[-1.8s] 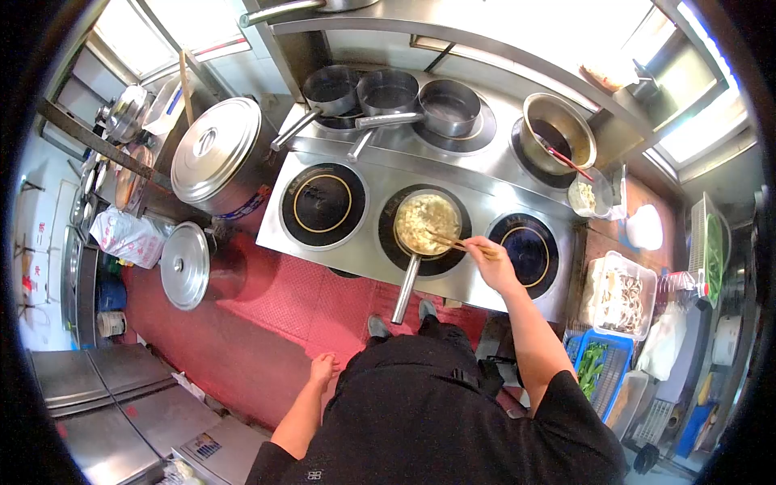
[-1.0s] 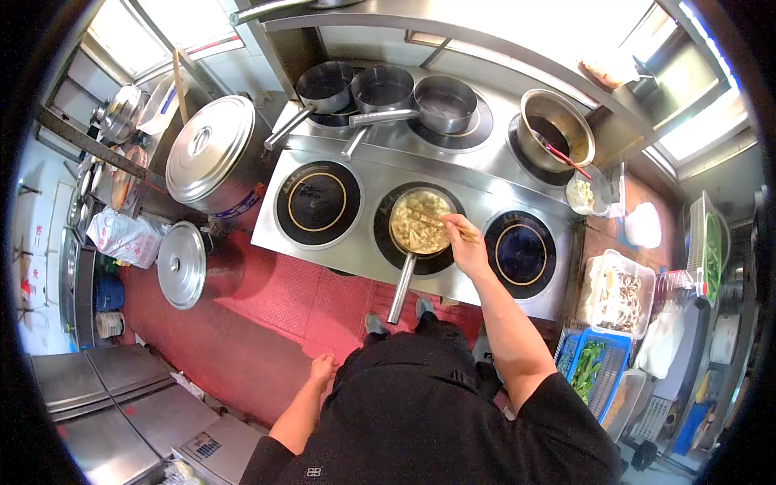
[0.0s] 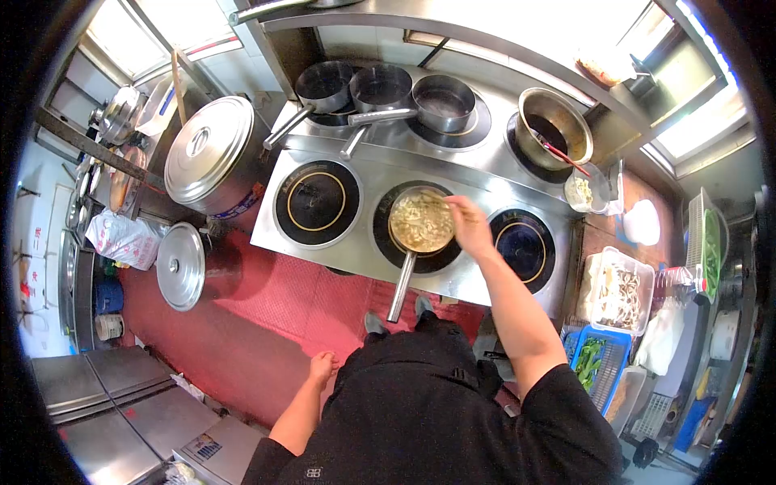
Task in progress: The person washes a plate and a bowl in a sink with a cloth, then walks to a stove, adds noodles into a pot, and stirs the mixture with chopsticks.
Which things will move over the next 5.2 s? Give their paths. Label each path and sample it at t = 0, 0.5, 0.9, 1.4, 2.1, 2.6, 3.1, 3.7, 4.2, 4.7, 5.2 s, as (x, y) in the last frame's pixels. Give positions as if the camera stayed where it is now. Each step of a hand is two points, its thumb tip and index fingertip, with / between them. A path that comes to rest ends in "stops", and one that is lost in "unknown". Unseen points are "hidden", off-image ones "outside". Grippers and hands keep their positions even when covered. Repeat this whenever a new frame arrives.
long wooden chopsticks: (446, 202) (447, 228) (449, 225) (435, 225) (468, 215) (453, 239) (456, 236) (459, 213) (483, 245) (483, 257) (425, 321)
left hand: (332, 352)/(336, 353) (332, 354)/(336, 353) (333, 354)/(337, 354) (333, 354)/(336, 355) (333, 354)/(337, 355) (336, 352)/(339, 351) (336, 352)/(339, 352) (338, 348)/(340, 348) (336, 350)/(339, 351) (330, 326)/(338, 329) (432, 326)/(446, 311)
right hand: (451, 210)/(447, 205) (451, 227)/(446, 225) (453, 224)/(448, 224) (439, 224)/(433, 223) (473, 217)/(469, 210) (458, 237)/(452, 231) (464, 237)/(459, 230) (459, 215)/(455, 208) (493, 244)/(486, 239) (504, 258)/(496, 253) (458, 326)/(452, 322)

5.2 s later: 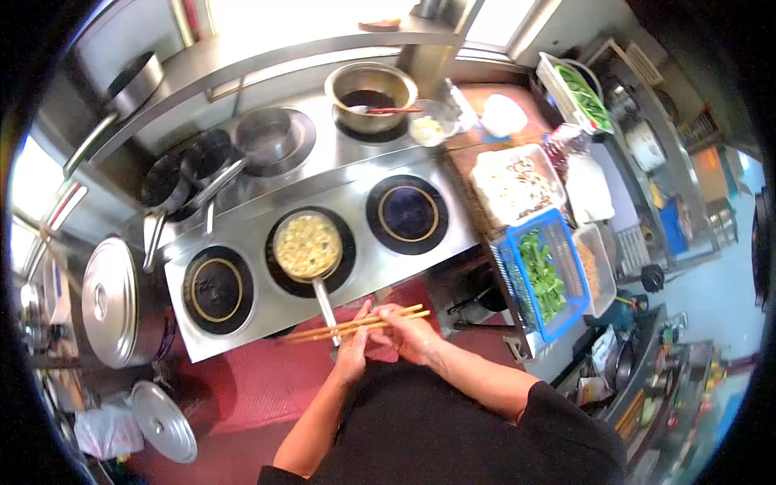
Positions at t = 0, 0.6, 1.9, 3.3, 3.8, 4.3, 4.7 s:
long wooden chopsticks: (355, 326) (431, 324) (501, 281) (488, 281) (464, 298) (367, 346) (307, 391)
large handful of brown noodles: hidden hidden (587, 288) (629, 262) (647, 216) (598, 128) (386, 121)
left hand: (363, 325)/(368, 305) (466, 305)/(473, 307) (507, 264)/(511, 278) (499, 265)/(503, 279) (478, 277)/(486, 289) (386, 311)/(403, 318) (319, 353)/(339, 353)
right hand: (384, 310)/(378, 311) (468, 287)/(465, 301) (592, 289)/(593, 290) (633, 263)/(630, 267) (652, 218)/(649, 220) (615, 136)/(610, 140) (413, 137)/(410, 142)

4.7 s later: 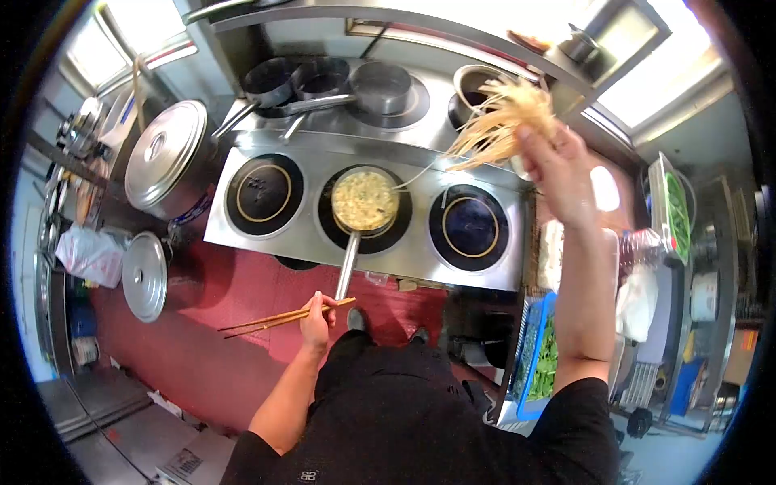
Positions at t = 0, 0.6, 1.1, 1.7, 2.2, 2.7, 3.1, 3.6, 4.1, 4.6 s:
long wooden chopsticks: (286, 318) (261, 317) (312, 279) (393, 201) (424, 203) (391, 197) (387, 200) (405, 203) (409, 194) (387, 207)
large handful of brown noodles: (503, 119) (369, 197) (369, 197) (369, 197) hidden hidden hidden hidden hidden hidden
left hand: (321, 292)/(337, 304) (285, 289)/(304, 296) (342, 257)/(361, 248) (315, 331)/(318, 333) (302, 342)/(306, 345) (292, 347)/(296, 349) (290, 344)/(295, 345) stops
right hand: (521, 140)/(516, 145) (368, 242)/(371, 245) (366, 259)/(351, 268) (397, 199)/(396, 196) (429, 198)/(423, 198) (391, 193)/(386, 191) (387, 198)/(382, 195) (408, 194)/(401, 190) (417, 193)/(411, 187) (398, 201)/(391, 198)

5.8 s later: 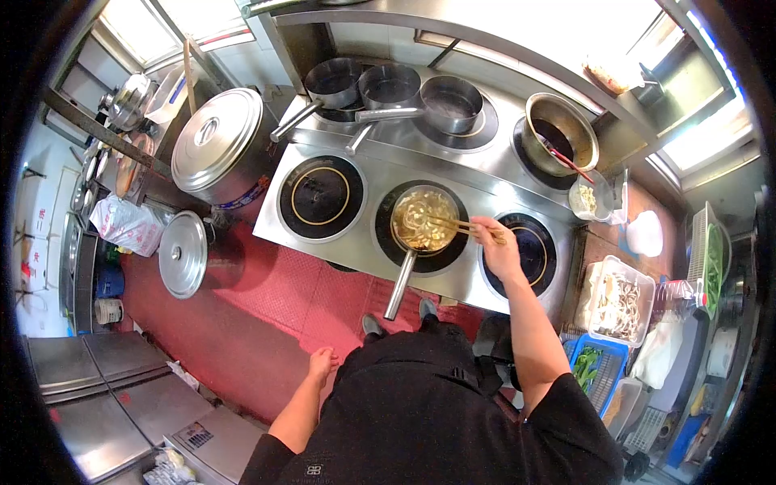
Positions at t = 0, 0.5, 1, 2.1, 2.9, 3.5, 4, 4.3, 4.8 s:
long wooden chopsticks: (466, 227) (467, 241) (457, 238) (467, 219) (465, 211) (461, 248) (464, 246) (468, 211) (463, 221)
right hand: (470, 229)/(464, 224) (473, 239)/(469, 233) (459, 236)/(454, 228) (468, 218)/(461, 211) (475, 218)/(471, 210) (470, 244)/(464, 237) (474, 241)/(467, 234) (478, 212)/(474, 204) (472, 223)/(466, 216)

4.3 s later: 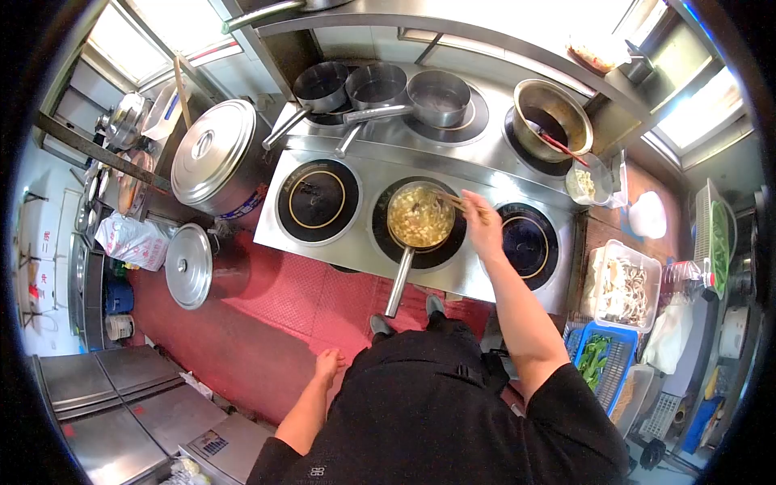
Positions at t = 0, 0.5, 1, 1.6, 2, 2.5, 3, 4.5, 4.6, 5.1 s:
long wooden chopsticks: (460, 204) (454, 214) (460, 224) (438, 222) (443, 214) (460, 236) (470, 205) (386, 382) (393, 384) (422, 371)
left hand: (337, 349)/(341, 351) (339, 348)/(342, 349) (340, 346)/(344, 348) (344, 345)/(347, 347) (347, 346)/(350, 348) (388, 306)/(389, 302) (399, 309)/(397, 305) (404, 379)/(423, 367) (410, 380)/(430, 368) (437, 369)/(442, 366)
right hand: (470, 204)/(465, 196) (463, 216)/(457, 208) (469, 223)/(463, 214) (441, 222)/(436, 215) (459, 217)/(453, 211) (475, 235)/(468, 228) (479, 208)/(473, 200) (428, 382)/(417, 376) (436, 388)/(423, 384) (604, 420)/(599, 420)

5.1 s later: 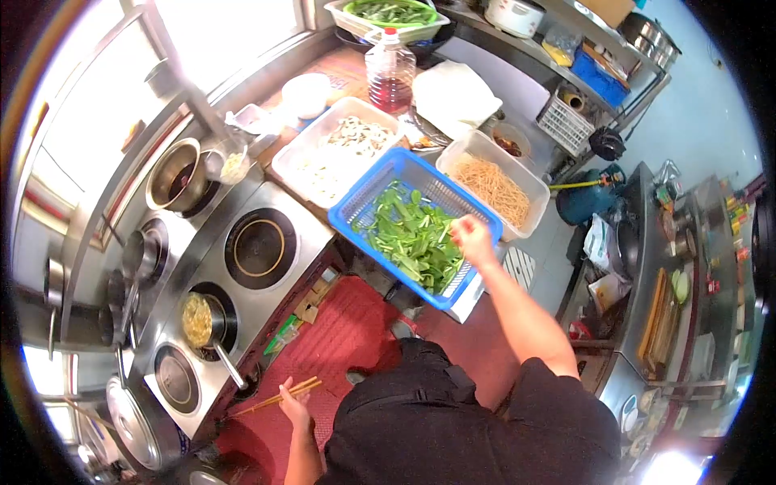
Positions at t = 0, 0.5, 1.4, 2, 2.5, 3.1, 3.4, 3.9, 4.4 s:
long wooden chopsticks: (278, 396) (294, 396) (298, 392) (298, 432) (299, 476) (286, 482) (251, 469) (171, 405) (178, 327)
small handful of brown noodles: hidden (514, 203) (529, 163) (445, 112) (148, 264) (161, 322) (179, 327) (179, 327) hidden
left hand: (280, 385)/(291, 377) (299, 381)/(312, 376) (301, 378)/(313, 375) (290, 426)/(302, 420) (299, 467)/(308, 461) (280, 470)/(287, 461) (243, 454)/(248, 444) (172, 397)/(171, 381) (217, 424)/(225, 419)
right hand: (452, 224)/(452, 231) (510, 218)/(512, 199) (533, 167)/(536, 171) (456, 105)/(458, 114) (145, 234)/(156, 238) (165, 323)/(169, 322) (190, 297)/(194, 296) (166, 378)/(170, 385) (173, 326)/(175, 327)

